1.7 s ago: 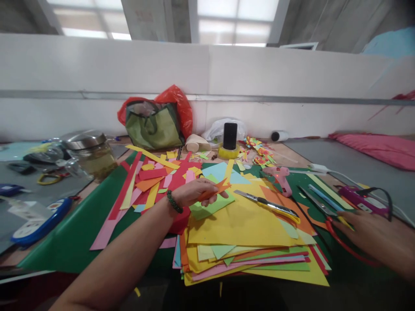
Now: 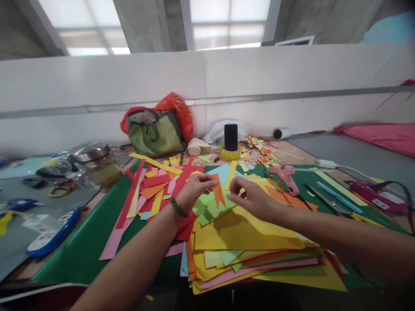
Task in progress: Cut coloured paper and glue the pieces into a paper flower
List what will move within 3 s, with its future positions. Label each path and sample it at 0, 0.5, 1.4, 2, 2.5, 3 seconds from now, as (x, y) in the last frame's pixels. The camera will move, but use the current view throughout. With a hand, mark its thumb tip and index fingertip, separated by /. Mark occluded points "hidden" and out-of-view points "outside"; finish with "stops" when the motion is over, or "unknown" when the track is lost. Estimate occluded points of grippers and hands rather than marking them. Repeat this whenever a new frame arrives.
notched pale yellow paper piece: (244, 167) (244, 167) (243, 166) (222, 190) stops
left hand: (221, 182)/(214, 185) (218, 177)/(213, 183) (220, 187)/(216, 184) (224, 188)/(222, 183) stops
right hand: (227, 196)/(231, 196) (220, 187)/(224, 184) (246, 170)/(245, 166) (227, 198)/(228, 189) (225, 198)/(226, 190) (223, 198)/(226, 189)

